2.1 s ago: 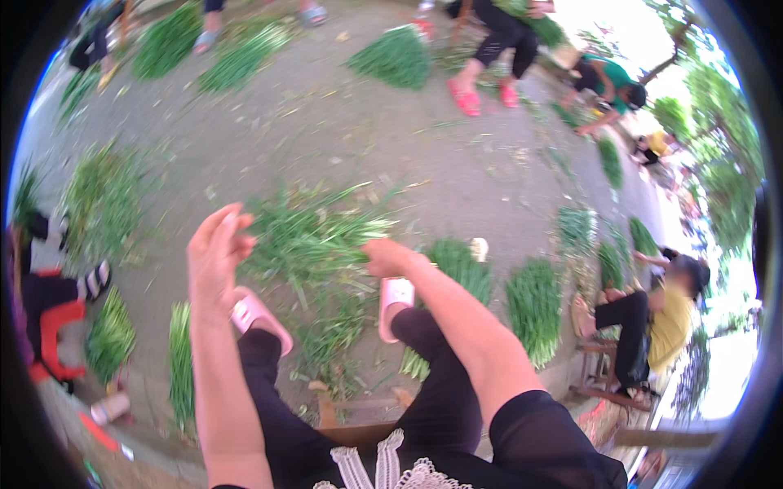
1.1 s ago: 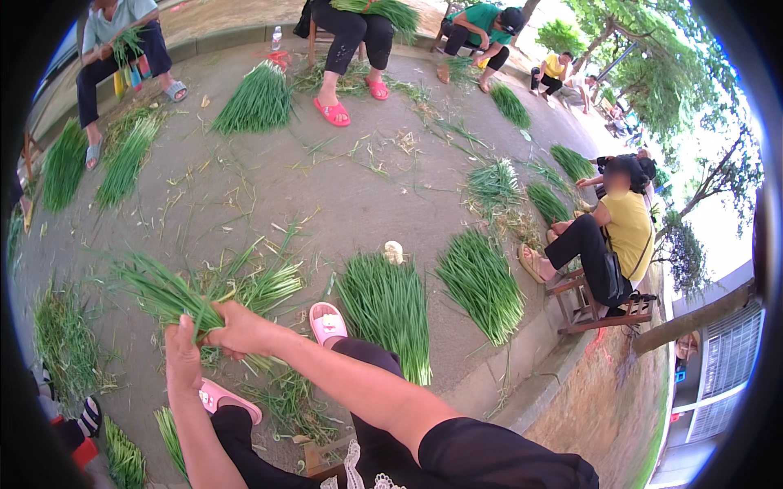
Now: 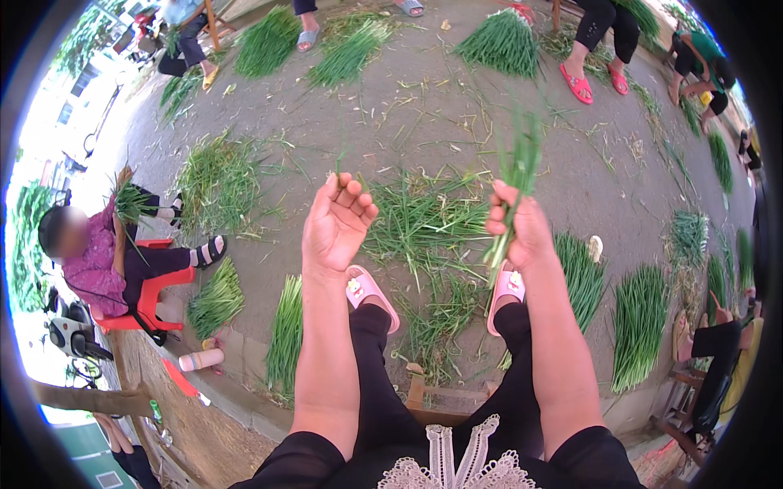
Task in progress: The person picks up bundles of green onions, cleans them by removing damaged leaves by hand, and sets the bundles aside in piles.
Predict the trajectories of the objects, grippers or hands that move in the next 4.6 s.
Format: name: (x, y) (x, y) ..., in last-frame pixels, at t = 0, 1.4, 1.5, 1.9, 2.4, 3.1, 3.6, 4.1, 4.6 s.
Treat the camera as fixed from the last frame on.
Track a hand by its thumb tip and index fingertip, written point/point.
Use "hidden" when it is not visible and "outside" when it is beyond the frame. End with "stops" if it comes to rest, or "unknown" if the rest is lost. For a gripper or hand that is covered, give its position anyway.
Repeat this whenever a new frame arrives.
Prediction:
bunch of green onions: (516, 189) (474, 160) (463, 157) (520, 193) (456, 163) (436, 177) (423, 168) (394, 183) (389, 170)
left hand: (331, 178)/(343, 179) (429, 234)/(434, 245) (424, 225)/(431, 234) (385, 189)/(396, 198) (441, 215)/(442, 231) (450, 243)/(452, 229) (426, 241)/(432, 244) (421, 196)/(433, 193) (432, 208)/(444, 207)
right hand: (499, 184)/(503, 195) (451, 195)/(458, 198) (450, 189)/(456, 191) (511, 170)/(486, 190) (437, 196)/(443, 187) (424, 209)/(428, 214) (397, 213)/(406, 210) (454, 197)/(437, 206) (464, 184)/(456, 182)

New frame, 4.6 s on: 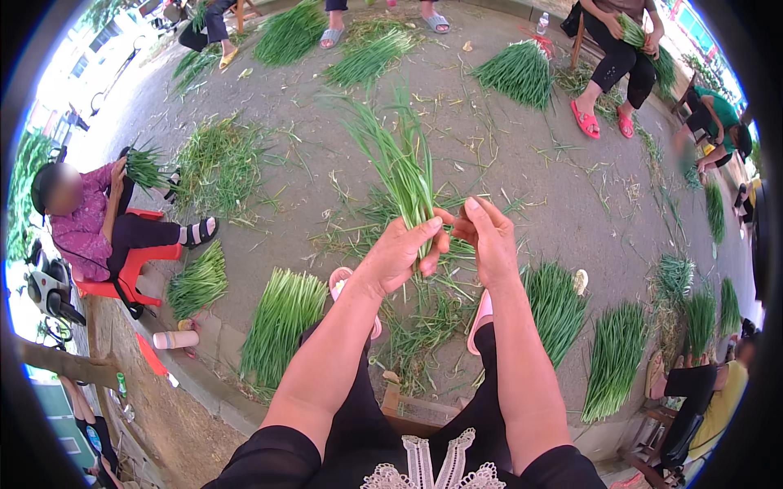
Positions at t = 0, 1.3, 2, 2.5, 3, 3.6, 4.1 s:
bunch of green onions: (404, 177) (401, 191) (407, 194) (389, 177) (411, 188) (380, 174) (432, 178)
left hand: (440, 220)/(450, 221) (399, 218)/(396, 227) (402, 224)/(398, 231) (394, 215)/(390, 217) (414, 218)/(410, 224) (391, 203)/(387, 211) (432, 223)/(426, 225)
right hand: (472, 201)/(463, 199) (558, 189)/(552, 194) (556, 198)/(549, 210) (478, 211)/(481, 201) (447, 230)/(453, 227) (525, 223)/(530, 230) (431, 237)/(421, 248)

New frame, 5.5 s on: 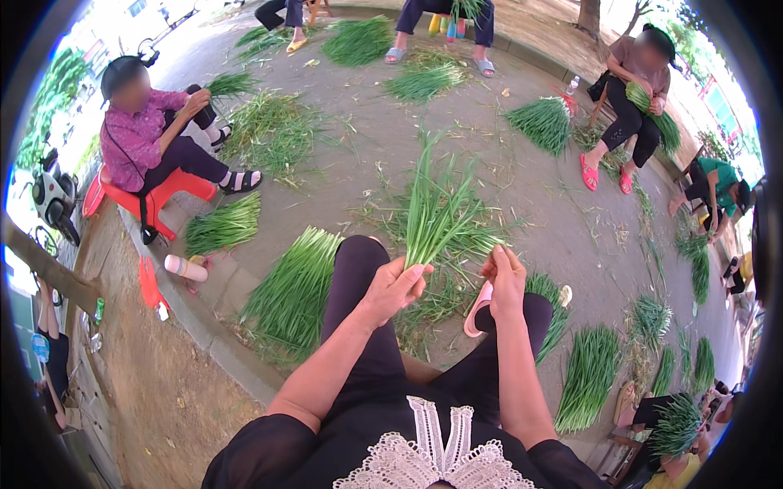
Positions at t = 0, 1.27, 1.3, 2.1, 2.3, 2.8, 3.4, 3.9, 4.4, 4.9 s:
bunch of green onions: (431, 222) (468, 271) (470, 271) (487, 288) (473, 280) (466, 275) (477, 289) (449, 315) (441, 278) (475, 288)
left hand: (419, 268)/(429, 271) (438, 317)/(441, 325) (438, 321)/(440, 330) (452, 315)/(449, 326) (441, 310)/(440, 313) (446, 308)/(450, 312) (452, 328)/(451, 332) (462, 293)/(470, 294) (394, 204)/(403, 199) (440, 311)/(449, 315)
right hand: (495, 248)/(488, 248) (437, 295)/(421, 305) (434, 295)/(419, 306) (453, 303)/(440, 310) (444, 296)/(431, 304) (452, 305)/(441, 303) (452, 305)/(450, 309) (436, 346)/(440, 348) (477, 347)/(477, 348) (449, 316)/(450, 322)

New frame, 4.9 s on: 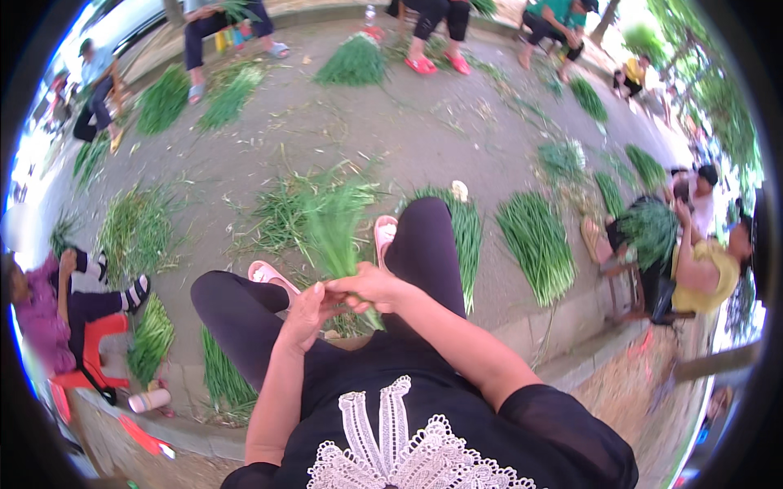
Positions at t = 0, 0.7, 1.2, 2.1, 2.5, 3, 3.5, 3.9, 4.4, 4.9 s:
bunch of green onions: (336, 244) (287, 266) (292, 244) (359, 238) (262, 268) (253, 259) (236, 295) (241, 298) (297, 337) (294, 346)
left hand: (321, 286)/(336, 283) (285, 255)/(292, 247) (305, 256)/(320, 246) (316, 285)/(314, 292) (251, 312)/(257, 319) (252, 309)/(267, 312) (234, 328)/(257, 333) (245, 327)/(268, 335) (281, 383)/(286, 394) (268, 386)/(279, 405)
right hand: (331, 285)/(337, 289) (302, 309)/(313, 319) (326, 312)/(338, 321) (319, 272)/(316, 286) (477, 151)/(470, 158) (320, 283)/(314, 285) (319, 296)/(315, 298) (287, 347)/(280, 340) (293, 326)/(283, 328) (321, 290)/(312, 295)

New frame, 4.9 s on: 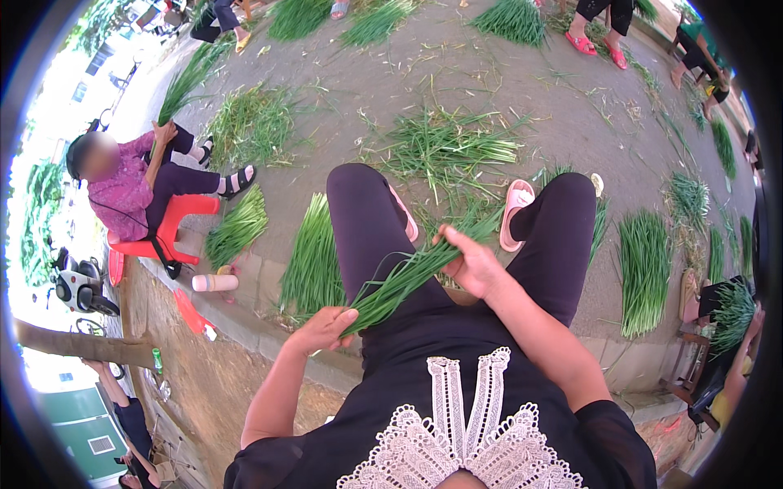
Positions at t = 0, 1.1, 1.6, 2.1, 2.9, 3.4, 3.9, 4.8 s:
bunch of green onions: (401, 279) (399, 280) (407, 274) (400, 282) (285, 120) (380, 165) (374, 185) (370, 184)
left hand: (355, 311)/(356, 333) (348, 317)/(352, 338) (351, 315)/(352, 336) (354, 316)/(360, 336) (273, 126)/(344, 118) (381, 145)/(404, 145) (356, 151)/(371, 148) (377, 160)/(390, 162)
right hand: (451, 231)/(439, 232) (530, 201)/(522, 203) (490, 232)/(482, 244) (482, 230)/(486, 247) (485, 195)/(484, 185) (441, 250)/(439, 220) (464, 227)/(465, 233) (477, 224)/(478, 214)

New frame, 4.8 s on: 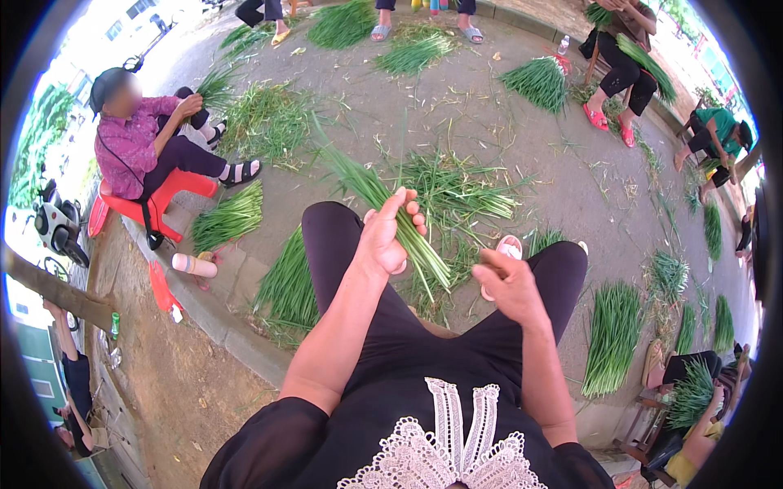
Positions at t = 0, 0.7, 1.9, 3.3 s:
bunch of green onions: (389, 210) (413, 223) (402, 200) (390, 223)
left hand: (402, 190)/(412, 195) (423, 200)/(431, 200) (386, 170)/(394, 156) (303, 169)/(320, 152)
right hand: (478, 268)/(479, 259) (460, 272)/(458, 293) (468, 292)/(470, 291) (499, 292)/(504, 292)

